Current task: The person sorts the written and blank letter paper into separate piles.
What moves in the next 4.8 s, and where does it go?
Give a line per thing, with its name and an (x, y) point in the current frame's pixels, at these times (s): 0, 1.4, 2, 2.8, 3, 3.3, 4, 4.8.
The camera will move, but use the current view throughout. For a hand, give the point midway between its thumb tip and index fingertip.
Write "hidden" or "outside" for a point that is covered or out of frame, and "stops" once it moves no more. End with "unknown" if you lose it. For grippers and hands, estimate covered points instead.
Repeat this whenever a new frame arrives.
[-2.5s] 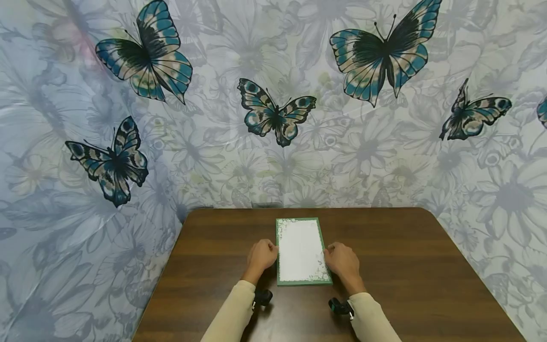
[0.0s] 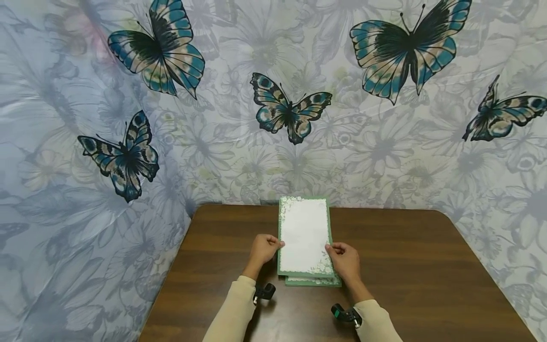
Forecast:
blank green-bordered letter paper: (305, 236) (261, 240) (254, 246) (254, 249) stops
written green-bordered letter paper: (311, 281) (311, 281) (311, 281) (311, 281) (311, 281) (311, 281) (311, 281) (331, 255)
left hand: (282, 245) (239, 248) (232, 253) (231, 256) (231, 256) (235, 254) (295, 246) (302, 257)
right hand: (329, 248) (283, 250) (275, 259) (276, 265) (276, 265) (279, 261) (332, 251) (339, 249)

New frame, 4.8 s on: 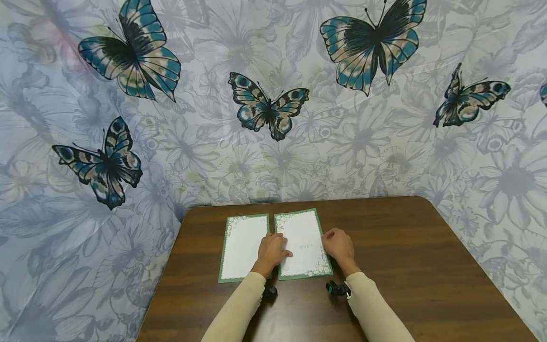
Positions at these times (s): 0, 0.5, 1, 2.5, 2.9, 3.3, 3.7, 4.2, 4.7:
written green-bordered letter paper: (302, 243) (301, 242) (302, 236) (359, 234) (361, 241) (360, 244) (359, 244) (361, 246) (361, 248)
left hand: (290, 249) (288, 244) (275, 234) (338, 234) (341, 243) (337, 246) (337, 247) (338, 247) (301, 228)
right hand: (325, 239) (323, 238) (324, 232) (386, 235) (388, 242) (386, 245) (385, 246) (386, 247) (368, 240)

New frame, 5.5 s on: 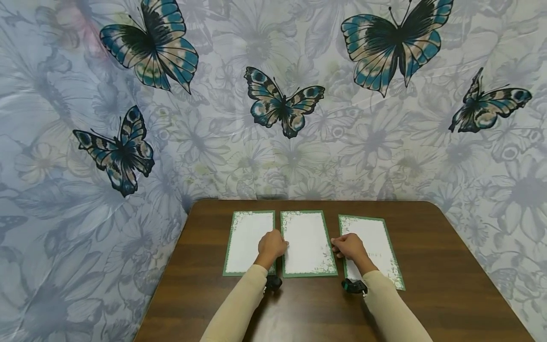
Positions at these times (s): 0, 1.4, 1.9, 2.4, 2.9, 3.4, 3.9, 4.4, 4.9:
blank green-bordered letter paper: (307, 243) (306, 242) (303, 235) (291, 238) (280, 237) (261, 239) (255, 241) stops
left hand: (284, 248) (283, 247) (277, 237) (269, 228) (257, 233) (239, 235) (233, 237) stops
right hand: (334, 244) (327, 240) (323, 229) (313, 227) (302, 238) (283, 241) (277, 244) (273, 246) (273, 248)

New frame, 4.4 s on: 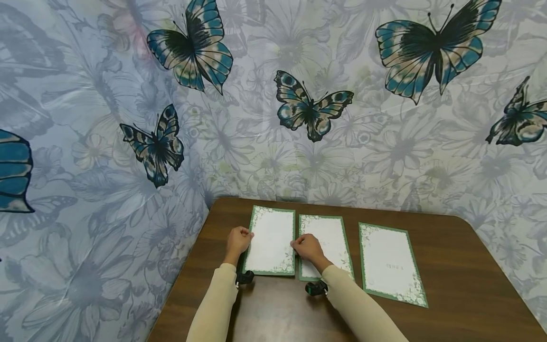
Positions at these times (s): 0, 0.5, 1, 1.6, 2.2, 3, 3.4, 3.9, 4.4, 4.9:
written green-bordered letter paper: (325, 246) (325, 246) (325, 246) (325, 246) (325, 246) (327, 247) (327, 245) (331, 239) (344, 239) (370, 250)
left hand: (250, 235) (250, 235) (248, 236) (254, 232) (306, 242) (316, 248) (316, 248) (310, 237) (319, 235) (345, 236)
right hand: (292, 248) (292, 250) (292, 250) (295, 249) (344, 246) (352, 243) (346, 242) (350, 239) (366, 237) (399, 245)

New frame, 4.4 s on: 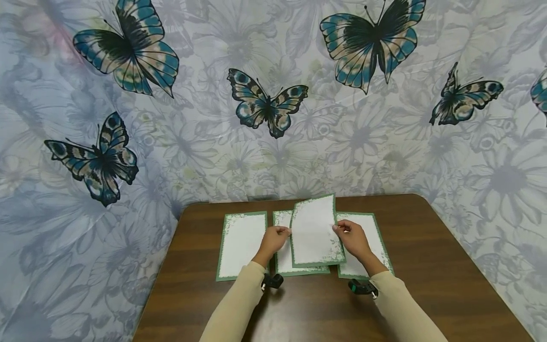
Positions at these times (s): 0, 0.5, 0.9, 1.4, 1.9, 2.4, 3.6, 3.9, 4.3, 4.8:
written green-bordered letter paper: (315, 232) (339, 239) (356, 239) (363, 241) (362, 244) stops
left hand: (290, 231) (315, 229) (329, 238) (338, 241) (336, 242) (336, 245) (334, 245) (332, 242) (290, 221) (278, 239)
right hand: (335, 227) (364, 230) (381, 245) (390, 245) (388, 250) (387, 250) (387, 252) (386, 252) (388, 243) (331, 237)

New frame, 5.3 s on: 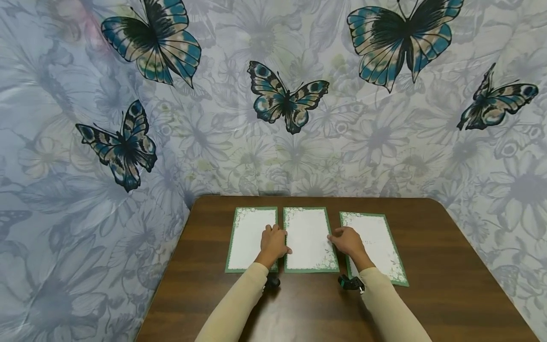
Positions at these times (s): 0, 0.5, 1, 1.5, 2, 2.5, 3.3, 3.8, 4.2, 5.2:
blank green-bordered letter paper: (309, 239) (309, 239) (308, 239) (308, 237) (310, 230) (295, 227) (271, 229) (258, 233) (254, 237) (252, 241)
left hand: (290, 244) (290, 245) (290, 245) (289, 245) (286, 234) (272, 231) (247, 234) (235, 237) (230, 239) (228, 243)
right hand: (333, 236) (334, 235) (334, 233) (328, 236) (331, 234) (316, 232) (290, 232) (279, 236) (275, 239) (275, 247)

